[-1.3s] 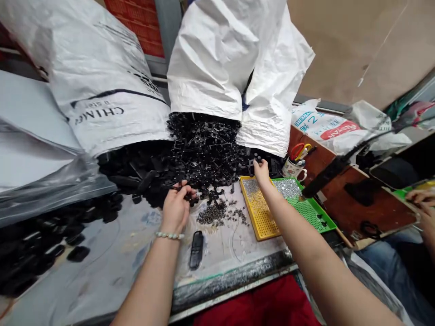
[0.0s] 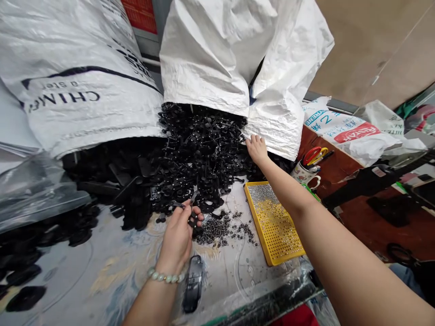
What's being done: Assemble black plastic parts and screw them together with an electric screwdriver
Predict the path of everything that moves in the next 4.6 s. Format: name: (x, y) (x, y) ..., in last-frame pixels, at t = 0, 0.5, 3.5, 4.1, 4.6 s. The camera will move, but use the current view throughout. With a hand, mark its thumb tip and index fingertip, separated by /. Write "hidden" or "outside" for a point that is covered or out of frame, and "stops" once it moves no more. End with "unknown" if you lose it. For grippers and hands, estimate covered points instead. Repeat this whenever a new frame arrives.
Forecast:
black plastic clamp arm set: (192, 214) (189, 218) (182, 221) (180, 321) (219, 301)
white woven sack: (285, 91) (290, 93) (313, 184) stops
left hand: (194, 206)/(193, 202) (192, 205)/(190, 204) (179, 206)/(183, 207) (187, 318)/(180, 301) (219, 306)/(218, 299)
right hand: (249, 146)/(247, 144) (258, 148)/(256, 148) outside (261, 217)/(263, 209) (228, 321)/(228, 304)

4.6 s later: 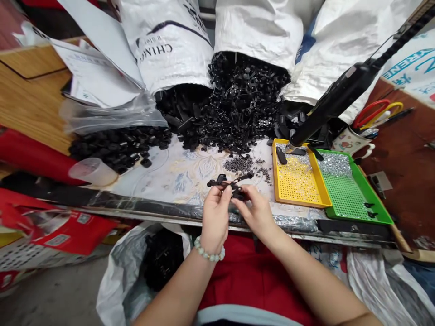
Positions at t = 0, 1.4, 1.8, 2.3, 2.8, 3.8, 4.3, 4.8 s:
black plastic clamp arm set: (231, 187) (221, 190) (242, 203) (221, 196) (223, 196) stops
left hand: (230, 187)/(230, 186) (223, 195)/(229, 191) (240, 202)/(248, 202) (222, 199)/(223, 190) (225, 199)/(223, 193) (228, 196)/(226, 194) (228, 195)/(225, 195) (226, 197)/(224, 188)
right hand: (235, 201)/(237, 193) (239, 180)/(236, 178) (236, 184)/(233, 180) (246, 179)/(242, 180) (237, 172)/(237, 174) (232, 194)/(232, 196) (229, 193)/(232, 196) (249, 183)/(247, 184)

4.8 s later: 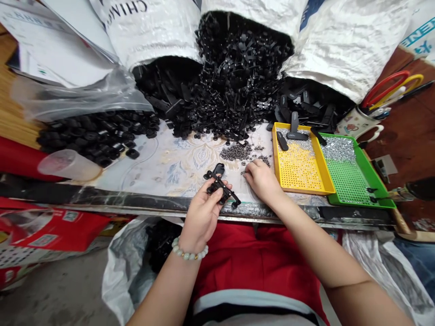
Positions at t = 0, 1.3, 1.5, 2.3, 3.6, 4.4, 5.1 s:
black oval plastic housing: (219, 169) (219, 169) (219, 169) (219, 169) (218, 175) (233, 179) (241, 183)
black plastic clamp arm set: (222, 188) (219, 183) (219, 183) (222, 180) (255, 182) (253, 177) (249, 177)
left hand: (223, 189)/(220, 179) (223, 186)/(214, 178) (223, 188)/(215, 179) (228, 188)/(219, 179) (214, 174)/(209, 164) (233, 177)/(225, 161) (246, 188)/(239, 171)
right hand: (247, 173)/(246, 174) (236, 186)/(234, 189) (234, 186)/(233, 190) (238, 187)/(238, 192) (254, 184)/(250, 181) (249, 183)/(250, 179) (245, 183)/(247, 182)

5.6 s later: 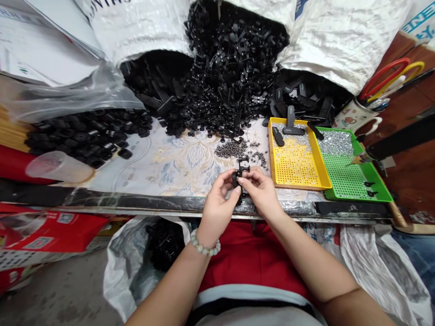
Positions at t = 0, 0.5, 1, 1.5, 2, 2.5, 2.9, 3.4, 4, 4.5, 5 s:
black oval plastic housing: (236, 183) (235, 182) (233, 182) (232, 181) (230, 182) (227, 181) (230, 182) (228, 182) (225, 182) stops
black plastic clamp arm set: (243, 174) (242, 174) (240, 173) (237, 174) (236, 173) (236, 174) (236, 174) (233, 173) (231, 181) (226, 178) (226, 179)
left hand: (240, 187)/(235, 171) (241, 186)/(234, 171) (238, 186)/(232, 171) (236, 185)/(230, 170) (235, 186)/(229, 171) (233, 184)/(225, 170) (235, 186)/(228, 171) (234, 185)/(227, 171) (227, 182)/(227, 166) (233, 179)/(229, 170) (232, 183)/(226, 168)
right hand: (238, 180)/(241, 179) (240, 178)/(243, 180) (237, 180)/(239, 179) (235, 179)/(236, 177) (233, 180)/(234, 179) (234, 179)/(235, 179) (235, 179)/(236, 178) (231, 181)/(232, 180) (228, 178)/(238, 178) (256, 153)/(257, 157) (282, 139)/(280, 139)

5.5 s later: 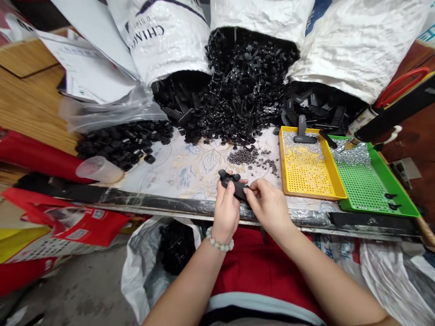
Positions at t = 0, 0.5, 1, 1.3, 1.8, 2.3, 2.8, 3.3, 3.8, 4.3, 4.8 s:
black oval plastic housing: (230, 184) (231, 184) (246, 184) (237, 183) (237, 186) (245, 187) (257, 189) (262, 188) (275, 193) stops
black plastic clamp arm set: (230, 178) (235, 181) (249, 187) (242, 176) (238, 178) (246, 179) (257, 180) (263, 180) hidden hidden hidden
black oblong plastic cover: (237, 188) (230, 181) (246, 182) (238, 181) (239, 186) (247, 187) (260, 188) (265, 188) (279, 192) stops
black electric screwdriver: (396, 113) (396, 113) (396, 113) (396, 113) (396, 113) (396, 113) (396, 113) (396, 113) (375, 121) (355, 124) (383, 122)
left hand: (232, 181)/(232, 175) (236, 183)/(235, 176) (240, 188)/(230, 169) (235, 179)/(238, 176) (234, 182)/(233, 174) (247, 189)/(244, 180) (252, 186)/(253, 180) (266, 189)/(264, 182) (282, 192)/(277, 187) stops
right hand: (247, 191)/(250, 195) (244, 189)/(247, 190) (253, 186)/(243, 181) (252, 201)/(240, 197) (246, 197)/(249, 192) (255, 197)/(257, 197) (268, 205)/(272, 195) (303, 193)/(310, 183) (343, 124)/(338, 120) (327, 128)/(323, 126) (333, 136)/(317, 124)

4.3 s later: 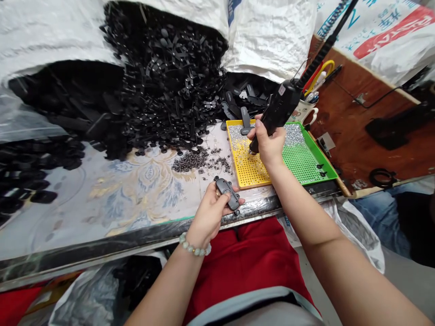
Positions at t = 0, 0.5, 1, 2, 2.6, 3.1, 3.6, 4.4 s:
black oval plastic housing: (227, 196) (227, 196) (229, 198) (226, 191) (225, 192) (225, 190) (224, 191) (220, 189)
black oblong plastic cover: (227, 195) (227, 195) (229, 197) (226, 190) (225, 191) (225, 189) (224, 190) (220, 189)
black electric screwdriver: (277, 112) (286, 110) (264, 131) (282, 113) (287, 120) (252, 137) (320, 103) (302, 129)
left hand: (233, 191)/(229, 187) (234, 193)/(231, 188) (235, 194)/(231, 189) (235, 197)/(229, 182) (236, 198)/(229, 184) (235, 198)/(228, 181) (234, 197)/(227, 185) (231, 198)/(220, 176)
right hand: (256, 120)/(256, 118) (250, 130)/(240, 118) (229, 152)/(228, 148) (262, 118)/(259, 119) (257, 136)/(244, 130) (217, 165)/(215, 157) (254, 143)/(245, 134) (278, 136)/(273, 136)

